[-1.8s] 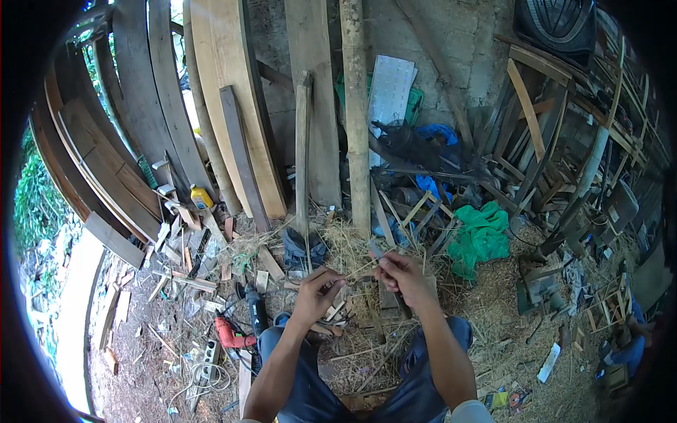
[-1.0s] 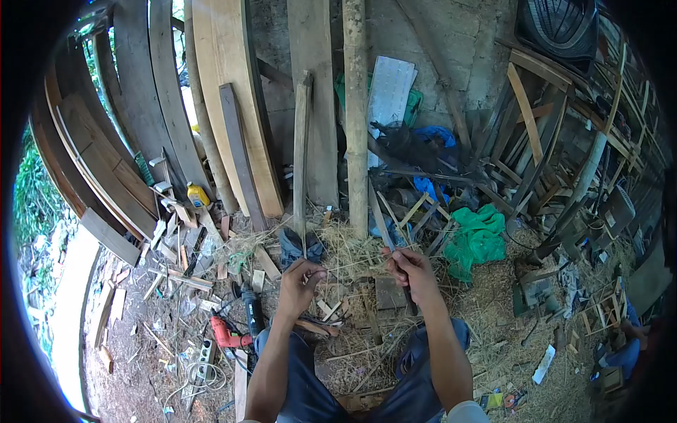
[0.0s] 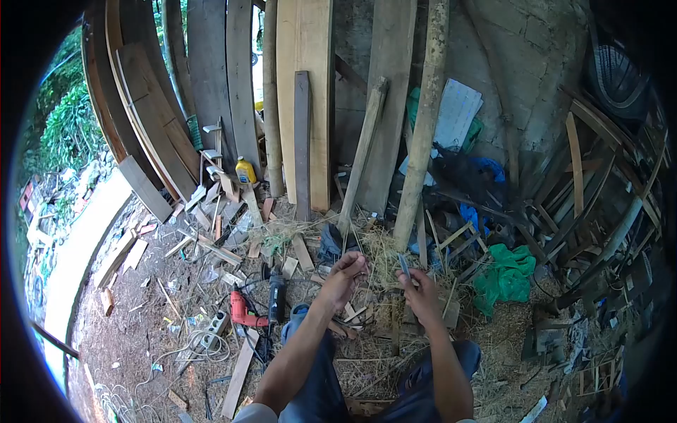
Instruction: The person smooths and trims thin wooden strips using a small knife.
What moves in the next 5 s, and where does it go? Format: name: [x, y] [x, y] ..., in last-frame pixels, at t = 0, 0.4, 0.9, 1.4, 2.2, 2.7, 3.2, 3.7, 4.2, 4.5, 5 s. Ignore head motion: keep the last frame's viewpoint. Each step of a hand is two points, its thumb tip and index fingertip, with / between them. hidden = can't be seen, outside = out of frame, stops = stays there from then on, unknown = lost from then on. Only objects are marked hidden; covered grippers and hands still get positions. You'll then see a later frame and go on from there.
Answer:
small knife with dark handle: [408, 277] [400, 281] [412, 280] [355, 280] [336, 288] [345, 292] [430, 291] [445, 311] [455, 312] [466, 298] [463, 282]
thin wooden strip: [376, 266] [384, 276] [349, 248] [336, 253] [330, 271] hidden hidden hidden hidden hidden hidden
flat pale wooden strip: hidden hidden hidden hidden hidden hidden hidden [455, 296] [454, 292] [460, 277] [445, 252]
left hand: [361, 259]/[362, 258] [378, 269]/[377, 268] [334, 236]/[334, 237] [333, 253]/[332, 247] [329, 281]/[329, 279] [329, 283]/[328, 280] [397, 269]/[398, 269] [441, 301]/[434, 300] [444, 305]/[436, 300] [454, 286]/[449, 283] [448, 245]/[448, 244]
right hand: [402, 275]/[399, 276] [392, 281]/[390, 282] [406, 281]/[402, 284] [348, 284]/[351, 284] [328, 286]/[329, 288] [339, 290]/[341, 293] [427, 288]/[426, 290] [442, 313]/[448, 317] [451, 312]/[452, 314] [456, 297]/[457, 297] [451, 276]/[444, 277]

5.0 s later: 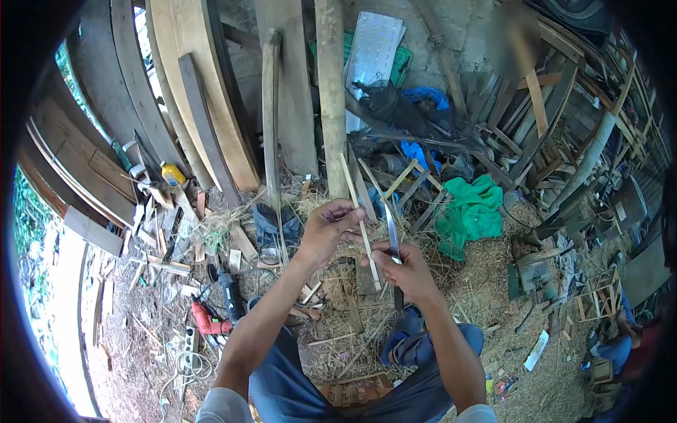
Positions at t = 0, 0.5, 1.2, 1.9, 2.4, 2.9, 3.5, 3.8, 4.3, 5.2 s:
small knife with dark handle: [396, 257] [375, 243] [379, 245] [374, 241] [373, 245] [374, 248] [375, 264] hidden hidden hidden
flat pale wooden strip: [361, 222] [335, 233] [358, 254] [357, 255] [357, 258] [351, 258] hidden hidden hidden hidden
left hand: [361, 213]/[363, 210] [326, 211]/[326, 205] [363, 253]/[362, 247] [362, 256]/[361, 249] [363, 256]/[360, 250] [346, 255]/[350, 250] [396, 212]/[396, 188] [422, 224]/[429, 193] [413, 230]/[419, 202] [432, 218]/[441, 187]
right hand: [375, 254]/[368, 254] [364, 236]/[360, 226] [375, 248]/[373, 242] [375, 252]/[373, 238] [374, 253]/[372, 238] [376, 259]/[380, 255] [376, 274]/[379, 269] [377, 275]/[380, 272] [374, 278]/[377, 271] [370, 271]/[373, 261]

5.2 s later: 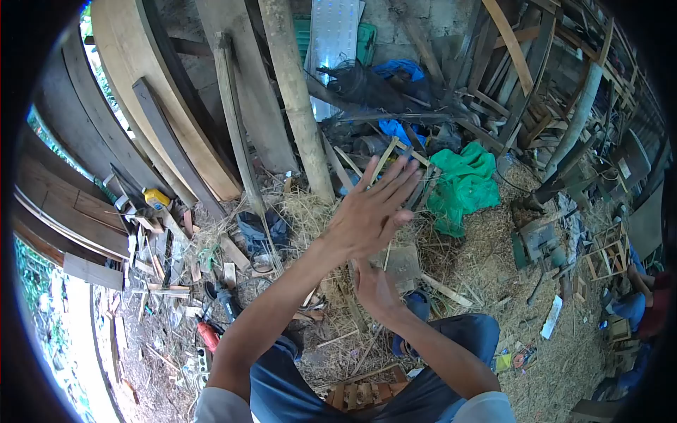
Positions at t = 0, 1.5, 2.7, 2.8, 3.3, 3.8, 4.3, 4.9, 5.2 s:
small knife with dark handle: hidden [368, 255] [426, 226] [428, 229] [394, 263] [395, 253] [376, 257] [362, 261] [364, 261]
flat pale wooden strip: hidden hidden [387, 250] [378, 251] [348, 252] [361, 250] [350, 259] stops
left hand: [411, 213]/[418, 173] [366, 283]/[368, 269] [360, 274]/[360, 263] [346, 271]/[345, 264] [306, 231]/[306, 222] [348, 250]/[339, 247] [356, 257]/[353, 248] [353, 262]/[356, 254] [355, 263]/[358, 254]
right hand: [357, 273]/[359, 261] [361, 269]/[372, 256] [419, 230]/[415, 230] [422, 233]/[417, 235] [386, 261]/[383, 265] [389, 258]/[390, 257] [373, 269]/[379, 268] [370, 276]/[374, 270] [371, 277]/[376, 271]

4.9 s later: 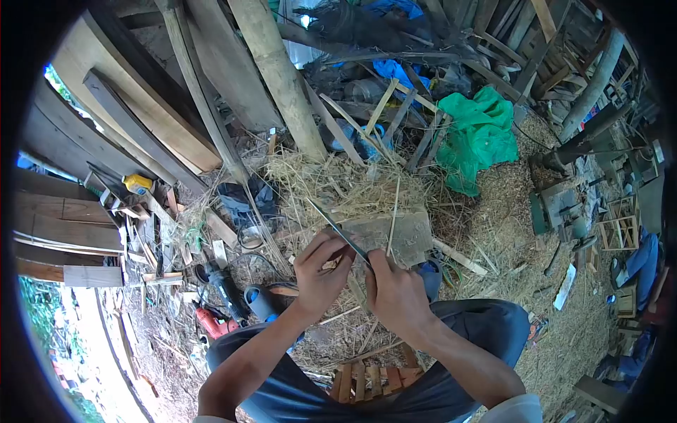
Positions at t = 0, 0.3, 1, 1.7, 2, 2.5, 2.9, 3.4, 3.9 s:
small knife with dark handle: [360, 253] [363, 252] [357, 249] [356, 252] [357, 247] [358, 250] [358, 252] [361, 252] [376, 258]
left hand: [347, 250]/[351, 240] [350, 252]/[354, 242] [347, 250]/[349, 243] [349, 252]/[346, 243] [341, 249]/[342, 236] [416, 210]/[415, 143] [372, 168]/[369, 116] [352, 251]/[348, 238] [348, 242]/[345, 234]
right hand: [371, 272]/[377, 265] [373, 273]/[379, 266] [373, 276]/[373, 262] [374, 279]/[372, 266] [371, 276]/[372, 263] [363, 269]/[367, 253] [359, 266]/[366, 254] [367, 264]/[374, 252] [380, 278]/[385, 263]

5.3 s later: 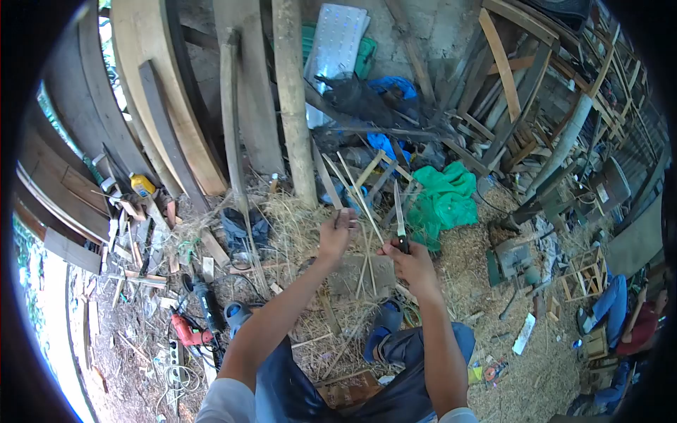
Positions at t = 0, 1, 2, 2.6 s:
small knife with dark handle: [401, 229] [291, 304] [388, 238] [304, 297]
flat pale wooden strip: [362, 201] [277, 281] [324, 278] [311, 269]
left hand: [345, 212]/[350, 214] [268, 312]/[275, 303] [290, 337]/[298, 332] [294, 317]/[302, 324]
right hand: [387, 246]/[385, 249] [295, 307]/[311, 308] [370, 253]/[374, 251] [315, 285]/[318, 286]

